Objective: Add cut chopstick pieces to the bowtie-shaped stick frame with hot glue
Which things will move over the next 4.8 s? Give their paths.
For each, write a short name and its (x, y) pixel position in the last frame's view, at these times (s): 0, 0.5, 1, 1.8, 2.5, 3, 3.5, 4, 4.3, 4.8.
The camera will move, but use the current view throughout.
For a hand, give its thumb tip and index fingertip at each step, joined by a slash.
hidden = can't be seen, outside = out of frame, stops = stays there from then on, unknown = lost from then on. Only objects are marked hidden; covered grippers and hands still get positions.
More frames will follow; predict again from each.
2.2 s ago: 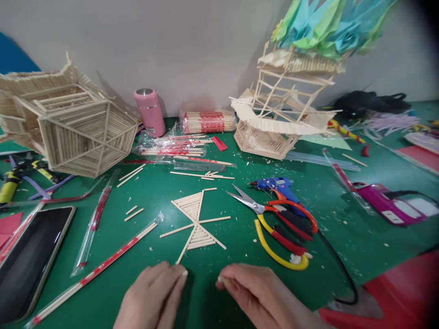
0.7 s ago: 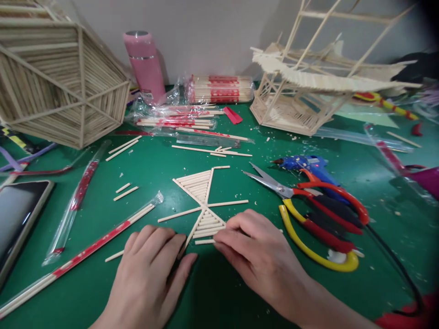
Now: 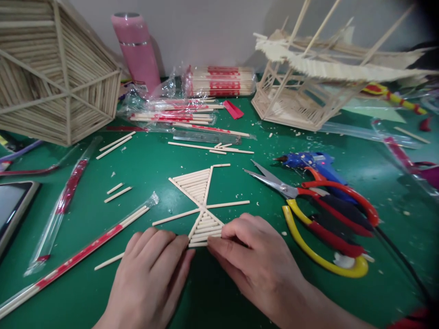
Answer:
short cut chopstick piece: (207, 244) (209, 244) (214, 242) (213, 241) (209, 242) (209, 242) (209, 241) (210, 244) (224, 259) (224, 273)
left hand: (186, 254)/(191, 245) (188, 252)/(196, 249) (186, 253)/(194, 247) (192, 262)/(192, 248) (185, 252)/(187, 245) (183, 253)/(186, 247) (184, 262)/(184, 247) (189, 255)/(190, 245) (214, 275)/(220, 250) (221, 282)/(241, 279)
right hand: (218, 241)/(215, 255) (213, 246)/(216, 257) (238, 239)/(234, 227) (237, 236)/(231, 240) (236, 234)/(231, 240) (239, 235)/(231, 243) (236, 235)/(234, 243) (239, 240)/(235, 249) (238, 258)/(237, 263) (337, 223)/(329, 197)

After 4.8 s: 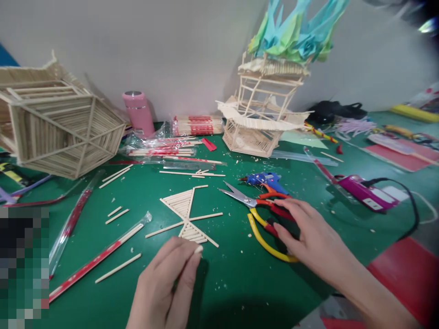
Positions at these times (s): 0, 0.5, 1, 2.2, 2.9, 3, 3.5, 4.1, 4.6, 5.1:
short cut chopstick piece: (197, 251) (177, 238) (197, 258) hidden (176, 244) (174, 243) (172, 247) (170, 245) (172, 246) (177, 234)
scissors with red and yellow handles: (266, 212) (273, 218) (238, 235) (206, 252) (203, 247) (203, 247) (200, 245) (195, 241) (196, 240) (226, 221)
left hand: (195, 257)/(207, 253) (177, 243)/(184, 248) (222, 256)/(221, 240) unknown
right hand: (278, 220)/(273, 203) (277, 229)/(273, 208) (232, 246)/(233, 214) (245, 248)/(230, 222) (244, 234)/(228, 215) (242, 231)/(230, 214) (228, 246)/(219, 235) (223, 247)/(216, 235) (212, 269)/(209, 222) (230, 242)/(225, 208)

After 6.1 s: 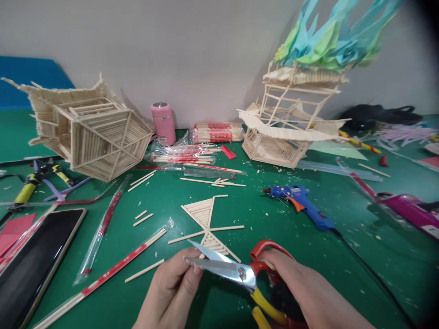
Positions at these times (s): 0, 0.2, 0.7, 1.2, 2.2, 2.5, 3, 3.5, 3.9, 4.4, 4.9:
scissors with red and yellow handles: (259, 284) (257, 287) (255, 292) (255, 299) (255, 289) (256, 288) (255, 294) stops
left hand: (200, 266)/(209, 254) (201, 267)/(209, 255) (204, 263)/(213, 271) (204, 261)/(215, 273) (200, 266)/(208, 280) (197, 258)/(208, 256) (197, 261)/(208, 265) (196, 260)/(208, 263) (197, 260)/(208, 260) (197, 263)/(207, 260) (198, 265)/(210, 267)
right hand: (270, 310)/(255, 272) (266, 313)/(251, 266) (257, 318)/(253, 284) (269, 325)/(256, 298) (262, 311)/(258, 293) (255, 315)/(260, 292) (257, 317)/(260, 293) (256, 323)/(260, 294) (256, 326)/(257, 290) (253, 318)/(257, 288) (258, 318)/(258, 289)

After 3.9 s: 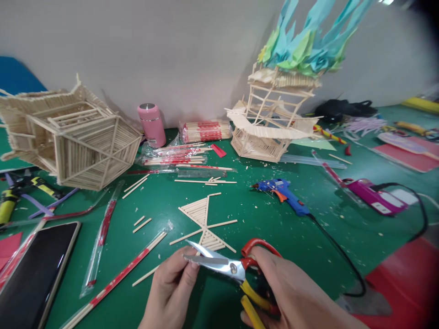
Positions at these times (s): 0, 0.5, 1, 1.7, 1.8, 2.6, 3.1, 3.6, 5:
short cut chopstick piece: (195, 258) (196, 258) (196, 259) (196, 261) (193, 259) (166, 257) (182, 242) (190, 249) (193, 257)
scissors with red and yellow handles: (248, 278) (247, 278) (247, 278) (248, 280) (243, 274) (216, 263) (243, 255) (241, 268) (244, 275)
left hand: (200, 259)/(209, 257) (200, 261)/(208, 257) (201, 263)/(212, 263) (199, 262)/(207, 273) (198, 257)/(205, 264) (180, 244)/(191, 243) (186, 241)/(195, 249) (194, 249)/(198, 267) (198, 257)/(204, 268)
right hand: (252, 304)/(251, 275) (249, 298)/(251, 273) (253, 297)/(252, 274) (252, 296)/(248, 275) (248, 291)/(247, 272) (226, 276)/(225, 260) (242, 271)/(241, 250) (245, 287)/(247, 268) (248, 297)/(243, 270)

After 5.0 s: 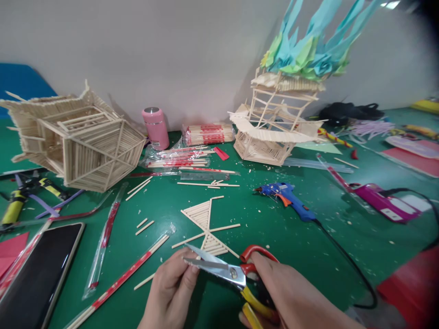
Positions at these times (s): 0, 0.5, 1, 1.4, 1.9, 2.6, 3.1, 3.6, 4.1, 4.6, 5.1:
short cut chopstick piece: (195, 261) (195, 261) (194, 263) (193, 260) (199, 258) (214, 260) (229, 291) (214, 277) (212, 260) stops
scissors with red and yellow handles: (248, 281) (246, 281) (247, 284) (245, 282) (259, 258) (276, 230) stops
left hand: (200, 262)/(206, 274) (199, 261)/(205, 273) (196, 264)/(202, 279) (196, 263)/(199, 279) (199, 259)/(205, 258) (204, 266)/(213, 253) (222, 297)/(227, 306) (196, 294)/(200, 284) (200, 265)/(202, 267) stops
right hand: (251, 305)/(247, 276) (254, 299)/(245, 275) (253, 302)/(247, 280) (258, 299)/(248, 280) (250, 266)/(256, 257) (276, 239)/(282, 223) (238, 298)/(228, 295) (233, 272)/(231, 281) (230, 258)/(226, 264) (230, 256)/(225, 262) (229, 255)/(223, 259)

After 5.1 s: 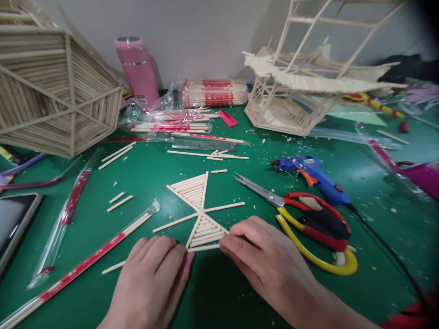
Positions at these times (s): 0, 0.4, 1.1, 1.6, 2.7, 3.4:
left hand: (186, 255)/(191, 255) (186, 259)/(194, 254) (186, 264)/(192, 253) (184, 260)/(187, 250) stops
right hand: (228, 244)/(220, 247) (227, 248)/(219, 249) (232, 243)/(229, 236) (232, 239)/(230, 240) (235, 239)/(232, 249) (236, 241)/(233, 249)

